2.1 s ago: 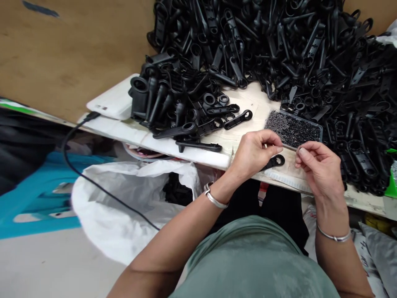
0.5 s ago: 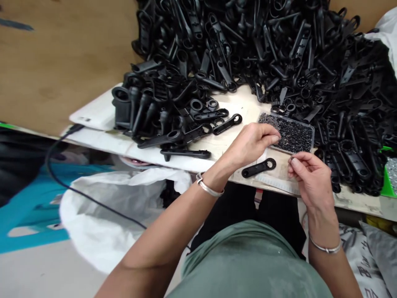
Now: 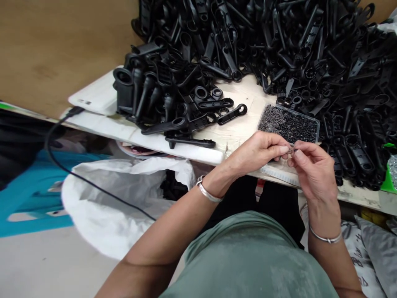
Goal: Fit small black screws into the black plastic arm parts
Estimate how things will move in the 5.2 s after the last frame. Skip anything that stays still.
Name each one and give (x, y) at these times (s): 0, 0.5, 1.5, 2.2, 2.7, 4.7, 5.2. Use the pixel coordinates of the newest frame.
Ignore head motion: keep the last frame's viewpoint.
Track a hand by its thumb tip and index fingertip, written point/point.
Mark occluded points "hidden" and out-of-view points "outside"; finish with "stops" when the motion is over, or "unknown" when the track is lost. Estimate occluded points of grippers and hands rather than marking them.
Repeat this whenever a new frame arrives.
small black screw: (293, 149) (290, 155) (287, 157) (298, 159) (307, 165) hidden hidden
left hand: (290, 151)/(293, 158) (289, 156)/(290, 165) (285, 159)/(288, 165) (282, 162)/(284, 168) (284, 166)/(285, 173) unknown
right hand: (293, 153)/(297, 148) (290, 158)/(291, 155) (289, 163)/(282, 161) (299, 159)/(294, 159) (308, 167)/(304, 163) unknown

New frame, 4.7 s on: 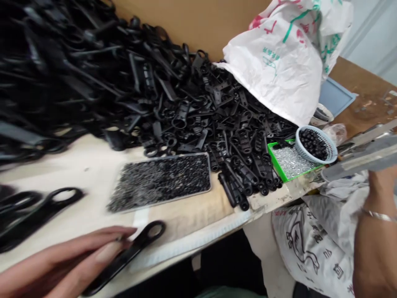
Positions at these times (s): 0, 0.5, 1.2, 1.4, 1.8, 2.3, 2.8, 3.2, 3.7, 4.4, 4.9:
black plastic arm with ring end: (124, 257) (124, 257) (124, 257) (124, 257) (124, 257) hidden hidden hidden hidden hidden (150, 241)
small black screw: hidden hidden hidden hidden (128, 233) (128, 247) (140, 244) (127, 255) (132, 253) (137, 249) (171, 229)

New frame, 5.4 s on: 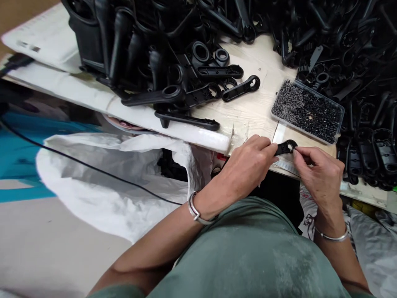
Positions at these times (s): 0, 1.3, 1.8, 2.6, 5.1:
black plastic arm with ring end: (280, 149) (277, 151) (278, 151) (289, 156) hidden
black plastic arm with ring end: (241, 89) (241, 89) (241, 89) (241, 89) (269, 144)
left hand: (274, 158)/(272, 156) (272, 157)/(282, 156) (270, 157)/(280, 159) (273, 163)/(291, 159) (251, 134)/(247, 147)
right hand: (296, 152)/(292, 153) (291, 151)/(292, 159) (294, 154)/(287, 160) (308, 158)/(304, 140) (339, 139)/(333, 133)

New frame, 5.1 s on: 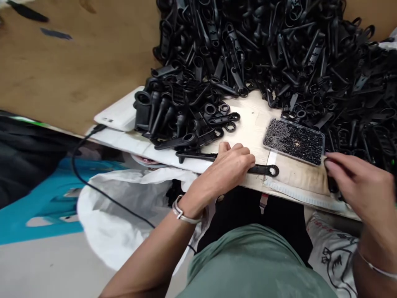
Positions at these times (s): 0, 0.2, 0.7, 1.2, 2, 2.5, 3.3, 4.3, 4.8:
small black screw: hidden hidden hidden hidden (292, 151) (295, 151) (290, 155) (288, 165) (286, 166)
left hand: (247, 162)/(245, 173) (260, 153)/(253, 162) (276, 135)/(276, 147) (277, 137)/(274, 147) (295, 151)/(290, 146) (294, 153)/(295, 152) (284, 154)/(290, 157) (292, 170)/(287, 166) (294, 172)/(285, 169)
right hand: (320, 160)/(316, 155) (298, 146)/(294, 144) (293, 141)/(289, 143) (291, 142)/(289, 145) (294, 154)/(297, 150) (295, 152)/(292, 157) (291, 157)/(291, 154) (289, 168)/(292, 163) (287, 169)/(288, 166)

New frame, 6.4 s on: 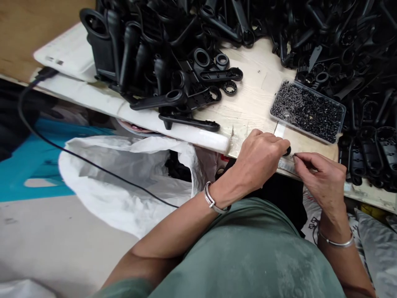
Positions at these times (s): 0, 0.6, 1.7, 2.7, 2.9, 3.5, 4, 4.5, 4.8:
black plastic arm with ring end: (285, 151) (279, 152) (272, 156) (279, 155) (279, 156) (280, 155) (279, 159) (284, 150) (286, 157)
small black screw: (294, 155) (290, 151) hidden (298, 153) (295, 156) hidden hidden (304, 154) (295, 157)
left hand: (279, 149)/(283, 153) (273, 154)/(281, 149) (269, 156)/(283, 134) (276, 157)/(286, 138) (276, 157)/(284, 139) (276, 156)/(284, 141) (277, 159)/(285, 143) (281, 155)/(288, 139) (282, 158)/(290, 144)
right hand: (298, 158)/(292, 162) (292, 154)/(288, 152) (280, 153)/(276, 158) (299, 156)/(297, 154) (297, 159)/(293, 159) (290, 164)/(285, 166) (287, 167)/(290, 173) (305, 155)/(301, 152) (297, 158)/(293, 159)

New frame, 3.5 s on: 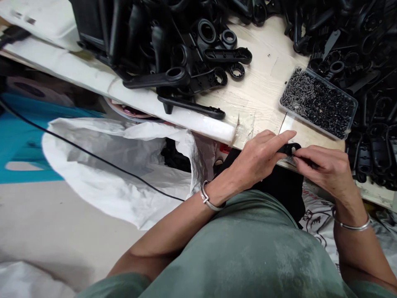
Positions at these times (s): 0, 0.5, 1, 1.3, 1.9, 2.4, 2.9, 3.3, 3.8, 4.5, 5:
black plastic arm with ring end: (287, 149) (286, 153) (293, 144) (295, 150) (295, 152) (292, 146) (292, 146) (292, 145) (292, 146) stops
small black screw: hidden hidden (314, 148) (304, 151) (304, 153) (308, 150) hidden hidden hidden hidden hidden
left hand: (283, 150)/(293, 134) (284, 153)/(294, 137) (290, 148)/(299, 132) (291, 152)/(302, 137) (293, 154)/(303, 143) (289, 149)/(295, 135) (289, 149)/(294, 134) (286, 148)/(295, 135) (288, 149)/(295, 136) (277, 146)/(294, 136) (286, 150)/(292, 152)
right hand: (297, 158)/(292, 160) (294, 161)/(296, 167) (314, 150)/(312, 146) (306, 152)/(302, 153) (306, 155)/(302, 155) (312, 153)/(308, 153) (300, 152)/(294, 153) (295, 153)/(295, 162) (298, 152)/(295, 160) (291, 150)/(287, 156) (303, 154)/(295, 152)

